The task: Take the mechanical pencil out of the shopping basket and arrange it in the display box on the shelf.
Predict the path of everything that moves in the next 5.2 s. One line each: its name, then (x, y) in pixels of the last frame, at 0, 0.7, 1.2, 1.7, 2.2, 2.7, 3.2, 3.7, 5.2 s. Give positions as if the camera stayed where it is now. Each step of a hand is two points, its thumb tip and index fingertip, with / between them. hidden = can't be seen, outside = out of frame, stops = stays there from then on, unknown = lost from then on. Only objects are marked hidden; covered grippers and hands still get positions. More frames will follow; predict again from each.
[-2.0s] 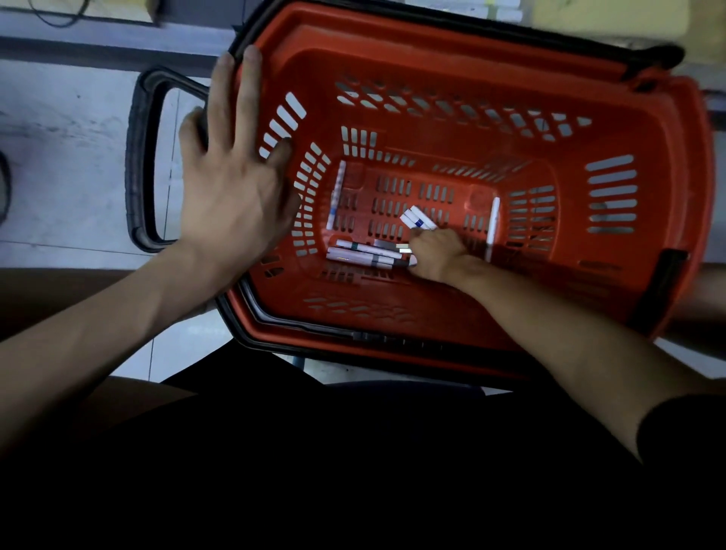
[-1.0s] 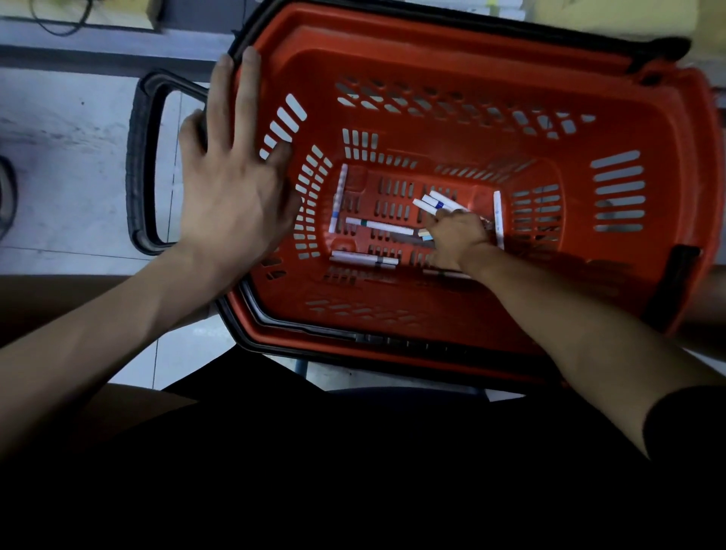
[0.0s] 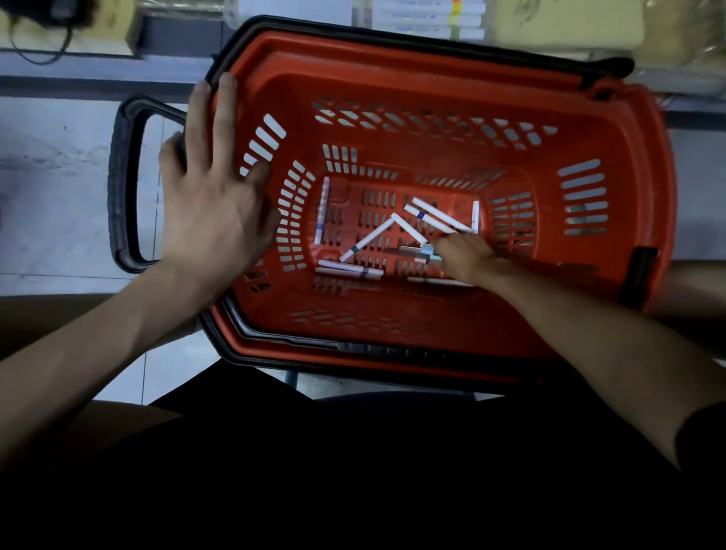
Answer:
red shopping basket: (431, 206) (431, 206) (431, 206) (431, 206) (421, 184) (433, 192) (454, 20) stops
blue-capped pencil lead case: hidden hidden hidden hidden (424, 145) outside outside outside hidden
left hand: (269, 193)/(247, 170) (267, 194)/(246, 171) (272, 192)/(250, 169) (273, 182)/(257, 146) (256, 127)/(245, 70) (280, 33)/outside outside outside outside
right hand: (442, 256)/(440, 245) (447, 246)/(459, 243) (412, 257)/(394, 237) (428, 238)/(416, 218) (429, 150)/(439, 115) outside outside outside unknown

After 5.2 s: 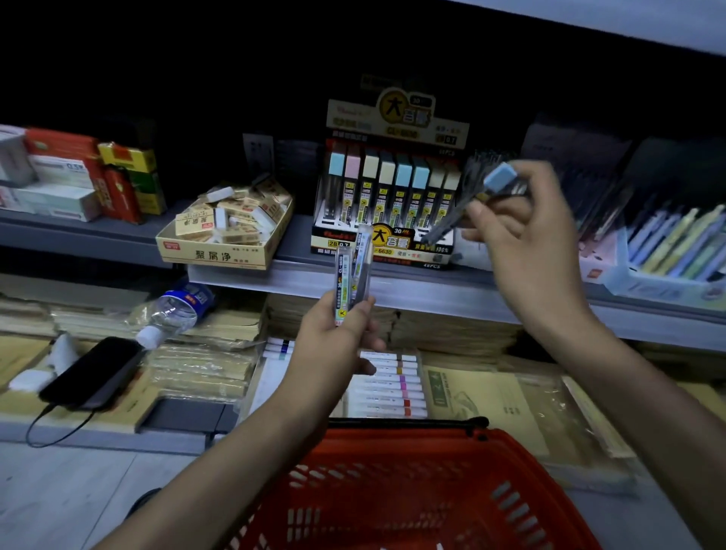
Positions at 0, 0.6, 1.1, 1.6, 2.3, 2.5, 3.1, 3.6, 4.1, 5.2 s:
blue-capped pencil lead case: (467, 204) (449, 192) (442, 200) (444, 195) stops
cream-capped pencil lead case: hidden hidden hidden (411, 279) (483, 204) (483, 202) (468, 201) stops
blue-capped pencil lead case: (362, 266) (357, 253) (367, 259) (399, 258) (380, 263) (378, 266) (364, 273) (368, 258) (378, 257) (297, 279)
pink-capped pencil lead case: hidden hidden hidden hidden hidden hidden (355, 281) (357, 276) (359, 273) (264, 229)
teal-capped pencil lead case: (343, 284) (340, 272) (351, 276) (376, 283) (358, 286) (357, 288) (342, 296) (346, 291) (343, 285) (253, 241)
left hand: (368, 300)/(375, 298) (363, 288)/(377, 280) (372, 293)/(385, 282) (402, 299)/(412, 299) (380, 298)/(392, 292) (377, 301)/(389, 295) (365, 309)/(377, 305) (373, 299)/(387, 289) (369, 291)/(385, 315) (290, 253)/(294, 261)
right hand: (476, 204)/(488, 180) (455, 186)/(462, 167) (443, 203)/(453, 188) (410, 262)/(415, 265) (504, 194)/(502, 188) (504, 190)/(498, 184) (483, 191)/(476, 185) (487, 209)/(501, 157) (381, 246)/(377, 238) (307, 311)/(299, 292)

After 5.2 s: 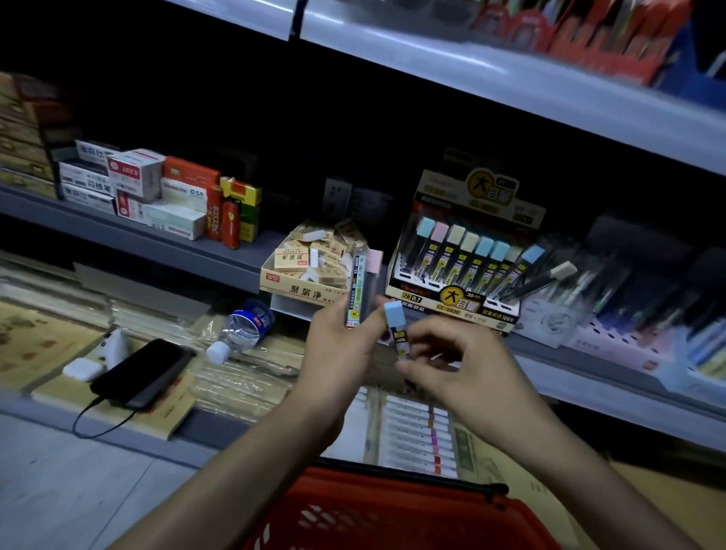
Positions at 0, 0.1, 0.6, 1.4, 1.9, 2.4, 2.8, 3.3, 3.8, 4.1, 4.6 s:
blue-capped pencil lead case: (399, 335) (422, 313) (435, 244) (425, 248) stops
pink-capped pencil lead case: (370, 281) (352, 279) (363, 276) (399, 287) (425, 322) (463, 254) (447, 250) stops
teal-capped pencil lead case: (356, 289) (339, 289) (342, 278) (377, 280) (398, 301) (373, 304) (380, 296) (410, 332) (430, 330) (471, 308) (471, 260)
left hand: (388, 306)/(390, 314) (374, 300)/(376, 307) (356, 284)/(364, 294) (389, 292)/(402, 297) (409, 315)/(420, 326) (383, 314)/(396, 322) (385, 297)/(405, 316) (405, 316)/(429, 342) (434, 328)/(421, 330) (442, 329)/(441, 313) (404, 320)/(413, 317)
right hand: (397, 363)/(396, 345) (405, 330)/(418, 324) (428, 252)/(427, 252) (410, 272)/(404, 279) (447, 306)/(443, 291) (473, 241)/(485, 239) (444, 234)/(454, 237) (439, 289)/(433, 286) (452, 354)/(448, 340) (465, 327)/(471, 320) (462, 266)/(471, 275)

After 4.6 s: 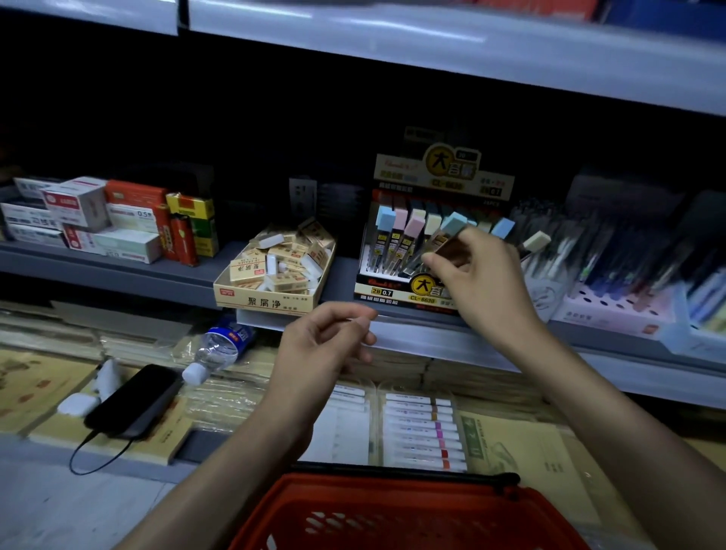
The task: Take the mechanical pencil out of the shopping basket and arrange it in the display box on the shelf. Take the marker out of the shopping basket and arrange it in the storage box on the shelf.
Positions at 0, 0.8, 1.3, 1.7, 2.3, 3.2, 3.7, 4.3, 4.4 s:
red shopping basket: (403, 516) (403, 516) (403, 516) outside outside outside outside outside outside
left hand: (365, 320)/(375, 315) (363, 344)/(369, 334) outside/(375, 474) outside outside outside outside outside outside
right hand: (425, 252)/(437, 261) (427, 281)/(437, 267) outside/(450, 468) outside outside outside outside outside outside

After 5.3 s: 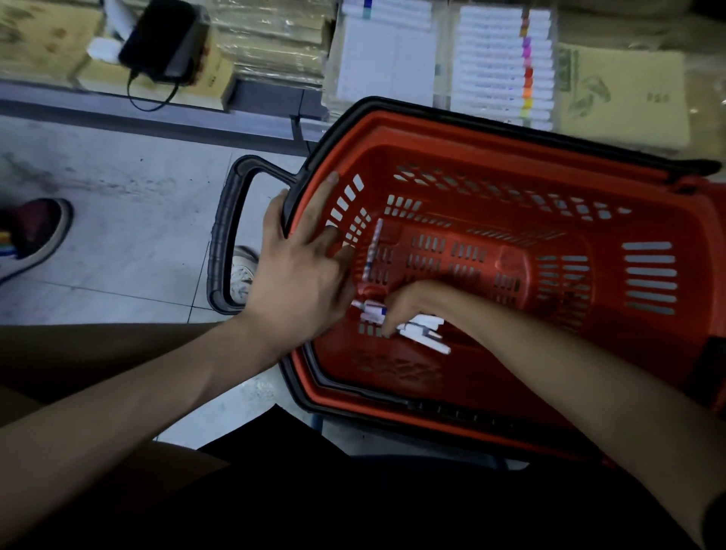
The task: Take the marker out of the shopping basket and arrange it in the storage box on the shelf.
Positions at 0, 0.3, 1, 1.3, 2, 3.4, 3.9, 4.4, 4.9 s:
red shopping basket: (499, 284) (495, 279) (499, 261) (561, 239) outside hidden hidden hidden hidden
bunch of white markers: (408, 325) (411, 293) (395, 248) (524, 229) hidden hidden outside outside outside
white marker with light blue band: hidden hidden hidden (458, 262) outside hidden hidden hidden hidden
white marker with green band: hidden hidden hidden (464, 215) outside outside outside (275, 25) (286, 34)
left hand: (354, 271)/(333, 259) (355, 272)/(336, 256) (355, 256)/(345, 243) (405, 220)/(396, 209) outside/(707, 256) outside outside/(373, 5) (303, 13)/(309, 21) (312, 28)/(313, 34)
right hand: (383, 329)/(399, 325) (395, 289)/(397, 286) (370, 250)/(387, 252) (456, 242)/(465, 253) outside outside (373, 10)/(382, 33) (414, 12)/(410, 20) (412, 38)/(408, 27)

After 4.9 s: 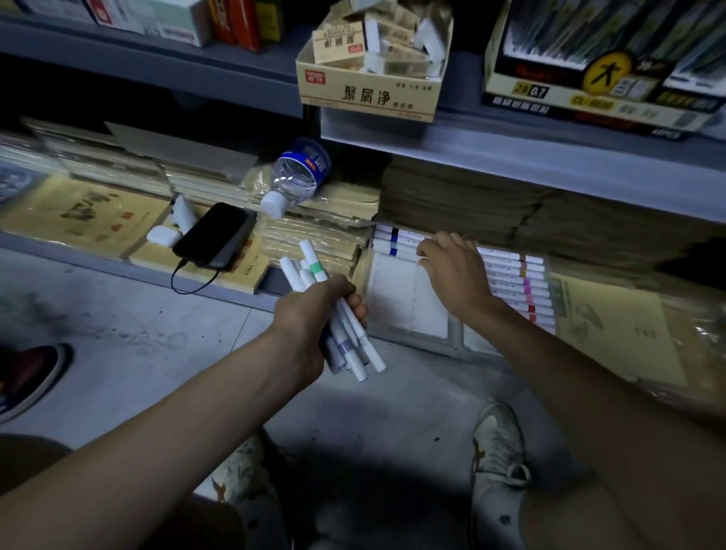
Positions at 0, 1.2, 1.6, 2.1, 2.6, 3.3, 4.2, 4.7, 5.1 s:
bunch of white markers: (332, 312) (334, 254) (376, 300) (360, 300) (360, 293) (349, 300) (352, 302) (335, 301) (347, 299)
white marker with pale band: hidden hidden hidden (417, 259) (395, 259) stops
white marker with light blue band: hidden (314, 276) (339, 335) (382, 303) (400, 289) (395, 268) (392, 262) stops
white marker with green band: (330, 289) (330, 223) (365, 260) (367, 269) (367, 272) (360, 287) (372, 286) (397, 278) (388, 271)
left hand: (353, 288)/(353, 290) (350, 201)/(354, 223) (397, 238)/(406, 262) (375, 275)/(376, 284) (381, 269)/(378, 274) (371, 278)/(373, 282) (374, 271)/(380, 278) (353, 275)/(359, 277) (365, 270)/(369, 275)
right hand: (430, 268)/(427, 260) (365, 233)/(378, 225) (430, 304)/(430, 283) (426, 265)/(421, 256) (411, 260)/(408, 251) (407, 280)/(400, 273) (374, 305)/(381, 298) (427, 283)/(424, 281) (397, 272)/(400, 282)

